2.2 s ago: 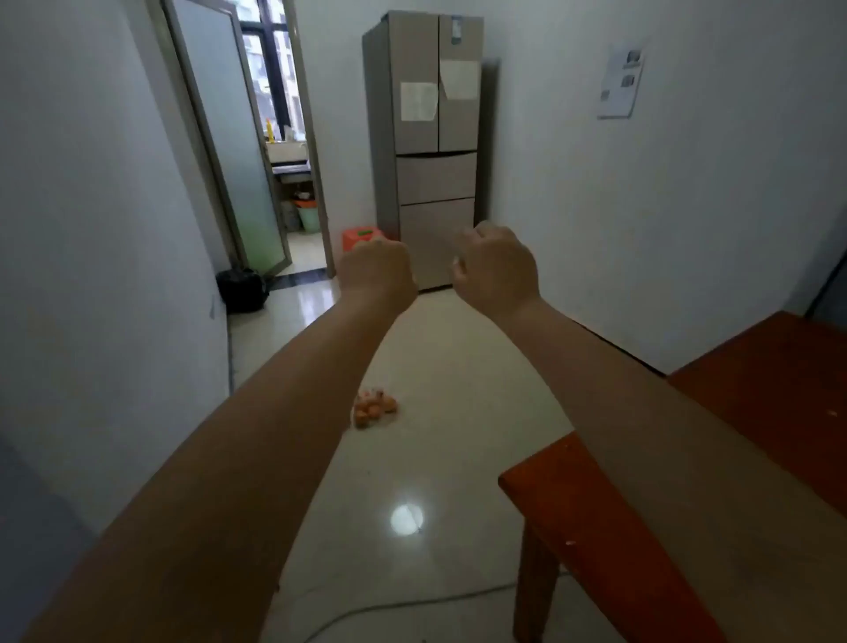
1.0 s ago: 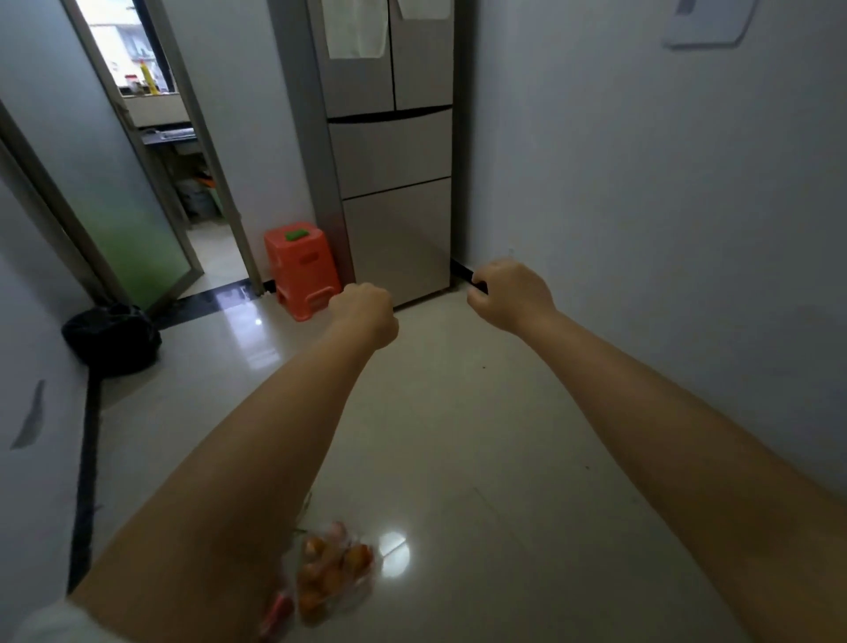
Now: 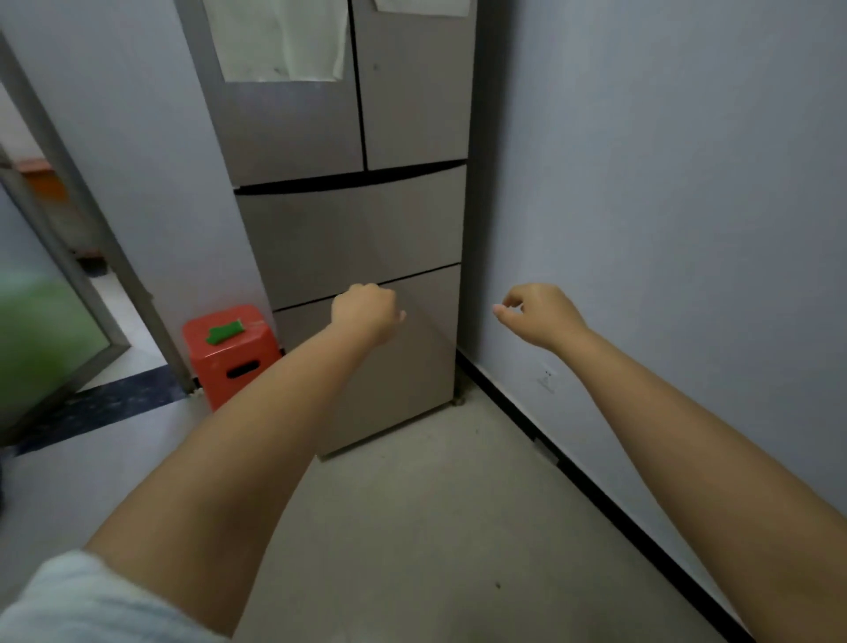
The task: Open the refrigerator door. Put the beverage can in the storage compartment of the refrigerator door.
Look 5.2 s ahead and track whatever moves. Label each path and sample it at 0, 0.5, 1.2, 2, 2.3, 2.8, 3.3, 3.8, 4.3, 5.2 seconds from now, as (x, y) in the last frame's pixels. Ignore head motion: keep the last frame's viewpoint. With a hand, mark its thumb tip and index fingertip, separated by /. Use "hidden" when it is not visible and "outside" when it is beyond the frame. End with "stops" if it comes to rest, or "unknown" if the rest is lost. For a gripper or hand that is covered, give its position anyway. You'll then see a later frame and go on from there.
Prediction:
left refrigerator door: (285, 90) (285, 90) (280, 102) (255, 89) (159, 95) (159, 95) (159, 95) hidden hidden hidden
right refrigerator door: (414, 82) (414, 82) (409, 87) (456, 75) (545, 54) (545, 54) hidden hidden hidden hidden
left hand: (400, 306)/(380, 309) (346, 205)/(328, 220) (338, 157)/(341, 162) (323, 176)/(330, 182) (379, 216)/(361, 213) (352, 228)/(340, 220) outside unknown
right hand: (495, 303)/(506, 308) (404, 211)/(406, 219) (386, 152)/(385, 167) (424, 160)/(418, 169) (473, 196)/(467, 202) (421, 200)/(409, 194) (67, 551)/(44, 530) unknown

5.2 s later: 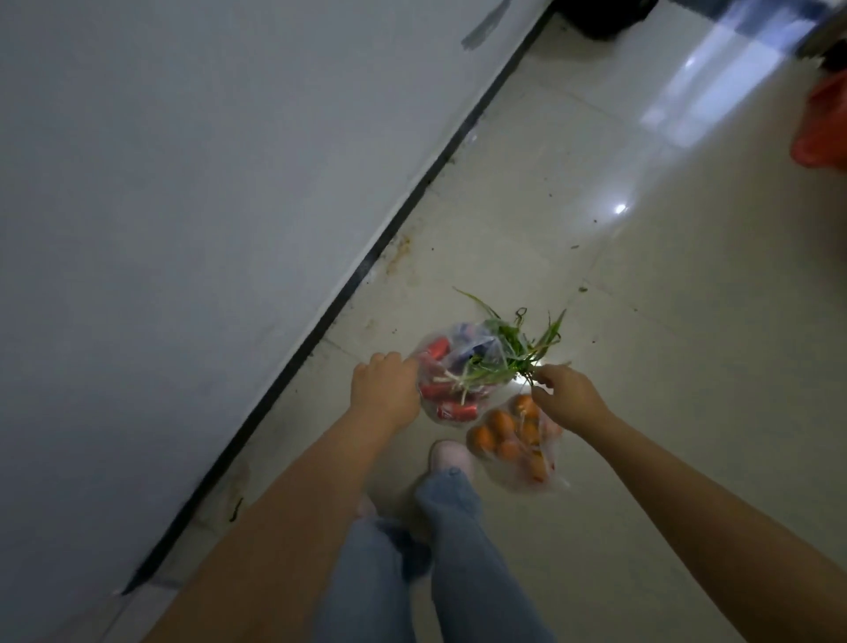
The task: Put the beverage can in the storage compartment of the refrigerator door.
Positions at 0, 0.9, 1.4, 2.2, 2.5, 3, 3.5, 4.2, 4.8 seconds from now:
left hand: (410, 379)/(404, 367) (461, 371)/(465, 347) (448, 383)/(448, 387) (427, 328)/(425, 328) (456, 334)/(473, 319) (427, 341)/(429, 341) (408, 371)/(413, 355) (437, 372)/(428, 347) (436, 361)/(445, 336)
right hand: (536, 388)/(534, 381) (482, 368)/(502, 346) (473, 396)/(486, 367) (456, 363)/(468, 356) (446, 387)/(453, 394) (452, 361)/(458, 346) (452, 364)/(462, 343) (452, 383)/(466, 362) (461, 371)/(478, 352)

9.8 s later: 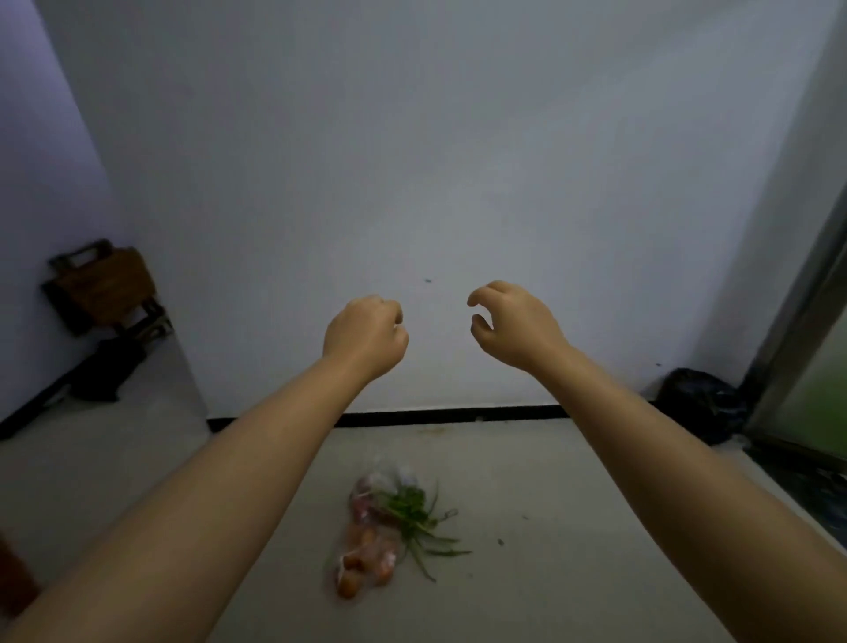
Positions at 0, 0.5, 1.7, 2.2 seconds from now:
left hand: (392, 322)/(394, 318) (289, 318)/(291, 321) (355, 321)/(360, 327) (366, 384)/(370, 389)
right hand: (476, 307)/(468, 291) (327, 300)/(327, 296) (374, 334)/(381, 338) (363, 403)/(361, 411)

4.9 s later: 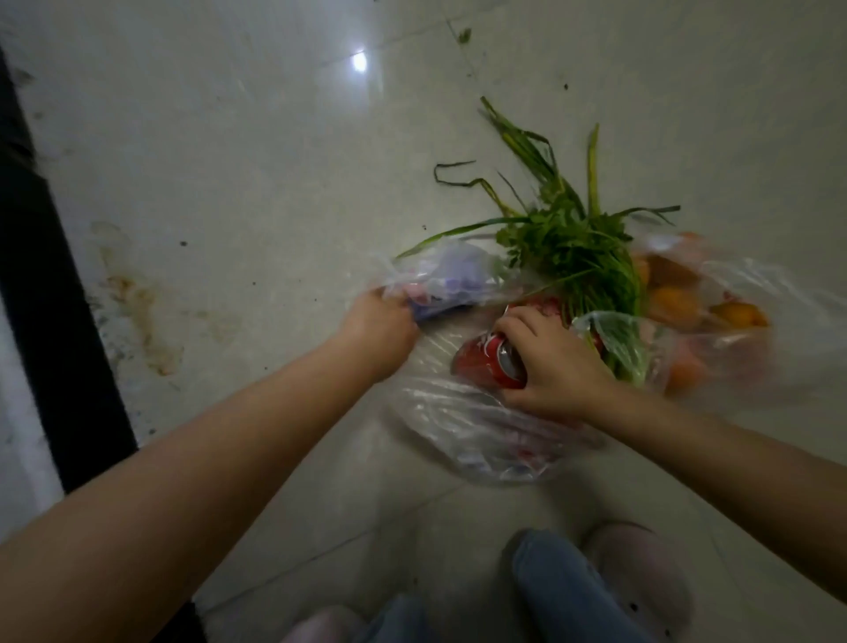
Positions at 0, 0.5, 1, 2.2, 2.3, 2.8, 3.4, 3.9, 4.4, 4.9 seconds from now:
red cola can: (490, 361) (484, 358) (492, 358) (497, 367) (503, 364) (550, 339) hidden hidden hidden hidden
blue Pepsi can: (443, 282) (443, 282) (436, 275) (453, 299) (454, 299) (433, 336) hidden hidden hidden hidden
clear plastic bag of cans: (490, 384) (464, 364) (461, 363) (468, 377) (468, 377) (468, 377) (468, 377) hidden hidden hidden
left hand: (403, 328)/(407, 311) (385, 288)/(380, 273) (403, 280)/(407, 253) (471, 336)/(427, 295) (473, 329)/(429, 298) (442, 367)/(395, 301) unknown
right hand: (492, 390)/(491, 327) (481, 395)/(476, 335) (484, 389)/(481, 323) (487, 390)/(505, 326) (487, 384)/(512, 316) (526, 370)/(556, 277) unknown

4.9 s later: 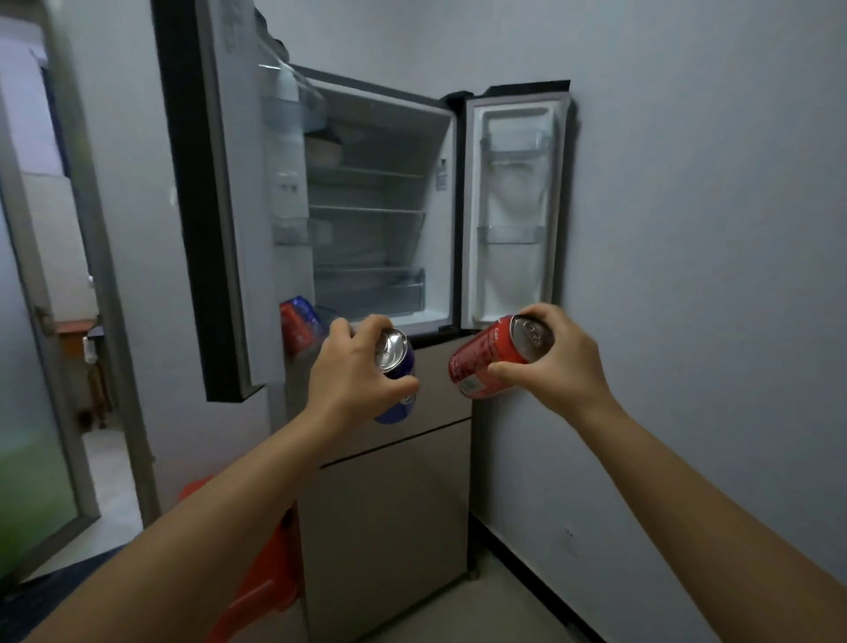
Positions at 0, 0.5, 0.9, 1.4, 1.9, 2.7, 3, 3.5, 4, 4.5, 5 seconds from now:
red cola can: (498, 355) (537, 245) (530, 209) (524, 218) (521, 224) (522, 224) (522, 224) hidden hidden hidden hidden
blue Pepsi can: (393, 375) (474, 250) (492, 205) (499, 215) (498, 226) (505, 228) (505, 228) hidden hidden hidden hidden
left hand: (414, 378)/(391, 323) (479, 251)/(465, 226) (498, 206)/(487, 183) (508, 200)/(496, 189) (496, 205)/(492, 207) (482, 241)/(480, 233) (447, 298)/(438, 294) outside unknown
right hand: (487, 365)/(509, 313) (531, 250)/(547, 224) (523, 212)/(540, 191) (515, 207)/(522, 195) (521, 205)/(525, 206) (511, 239)/(511, 230) (479, 277)/(470, 270) (330, 623)/(295, 615) unknown

